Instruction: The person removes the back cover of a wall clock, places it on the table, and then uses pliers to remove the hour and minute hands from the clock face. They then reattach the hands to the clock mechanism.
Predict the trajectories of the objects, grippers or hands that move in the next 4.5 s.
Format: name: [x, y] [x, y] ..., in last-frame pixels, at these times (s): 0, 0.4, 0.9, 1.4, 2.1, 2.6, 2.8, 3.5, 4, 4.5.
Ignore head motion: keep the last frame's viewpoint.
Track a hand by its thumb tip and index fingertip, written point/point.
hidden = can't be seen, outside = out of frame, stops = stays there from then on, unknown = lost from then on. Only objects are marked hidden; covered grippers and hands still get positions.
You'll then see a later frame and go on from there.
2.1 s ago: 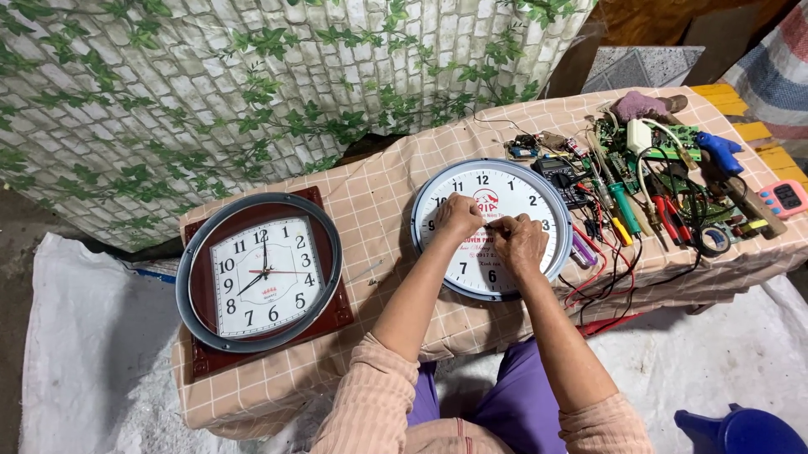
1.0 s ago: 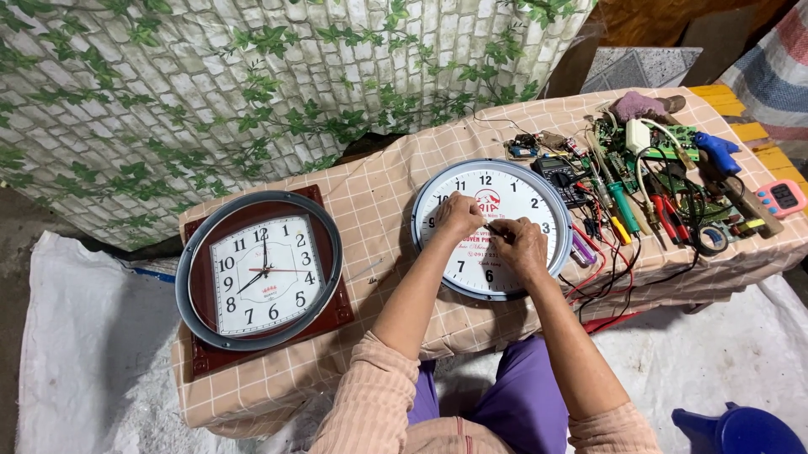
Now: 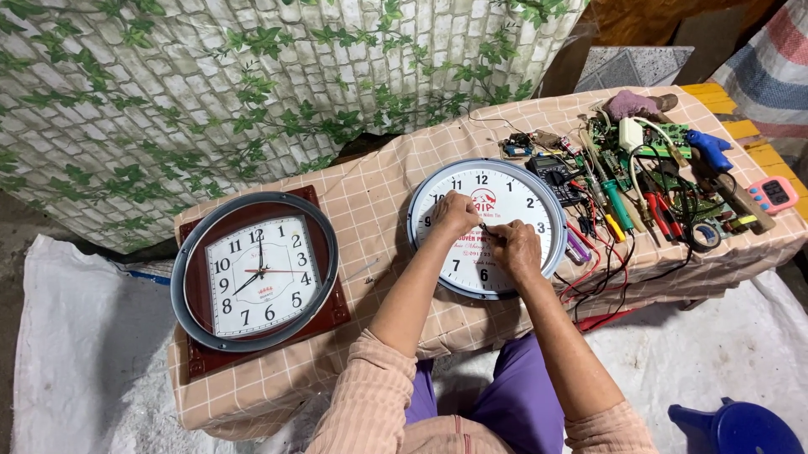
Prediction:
short black hour hand: [490, 232] [489, 232] [489, 232] [490, 234] [494, 248] stops
left hand: [473, 221]/[476, 219] [473, 220]/[477, 219] [477, 219]/[478, 219] [479, 220]/[477, 220] [489, 235]/[476, 228] [485, 233]/[476, 228] [486, 233]/[477, 228] [485, 235]/[484, 224] [491, 236]/[482, 225] [486, 231]/[477, 224]
right hand: [496, 243]/[491, 236] [495, 242]/[488, 234] [495, 243]/[488, 234] [492, 244]/[486, 234] [505, 277]/[501, 263] [504, 273]/[501, 263] [505, 274]/[502, 264] [503, 277]/[502, 262] stops

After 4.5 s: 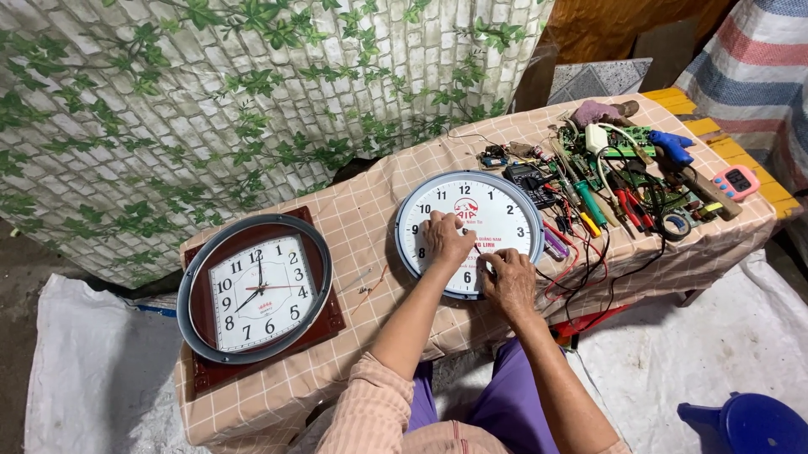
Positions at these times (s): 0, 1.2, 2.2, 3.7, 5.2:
short black hour hand: [476, 248] [470, 231] stops
long black minute hand: [360, 277] [360, 277] [360, 277] hidden [456, 234]
left hand: [469, 233]/[461, 228] [437, 253]/[432, 243] [472, 327]/[466, 297] [386, 260]/[386, 259] [464, 244]/[459, 243]
right hand: [483, 273]/[482, 259] [477, 294]/[482, 282] [499, 286]/[517, 265] [503, 307]/[498, 296] [463, 255]/[464, 253]

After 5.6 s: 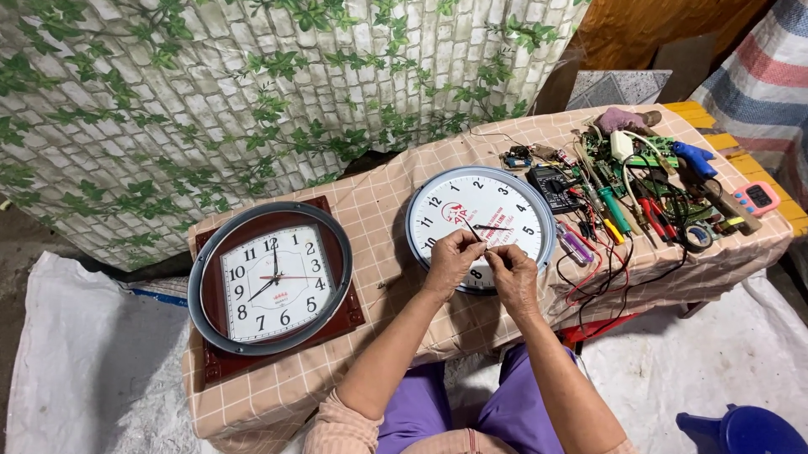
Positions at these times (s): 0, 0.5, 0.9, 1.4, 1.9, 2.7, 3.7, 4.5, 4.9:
long black minute hand: [476, 233] [460, 215] [462, 212] [463, 213] [464, 212] [464, 212] [483, 209] [483, 227] [487, 227]
left hand: [485, 241]/[481, 241] [467, 216]/[463, 219] [468, 219]/[469, 221] [468, 220]/[468, 221] [470, 218]/[468, 220] [468, 221]/[469, 220] [473, 218]/[474, 219] [465, 228]/[466, 229] [475, 224]/[463, 213]
right hand: [488, 252]/[488, 253] [498, 264]/[498, 256] [503, 281]/[502, 271] [490, 259]/[488, 240] [488, 261]/[484, 235] [482, 258]/[481, 233] [481, 256]/[481, 236] [473, 243]/[476, 235] [485, 232]/[483, 230]

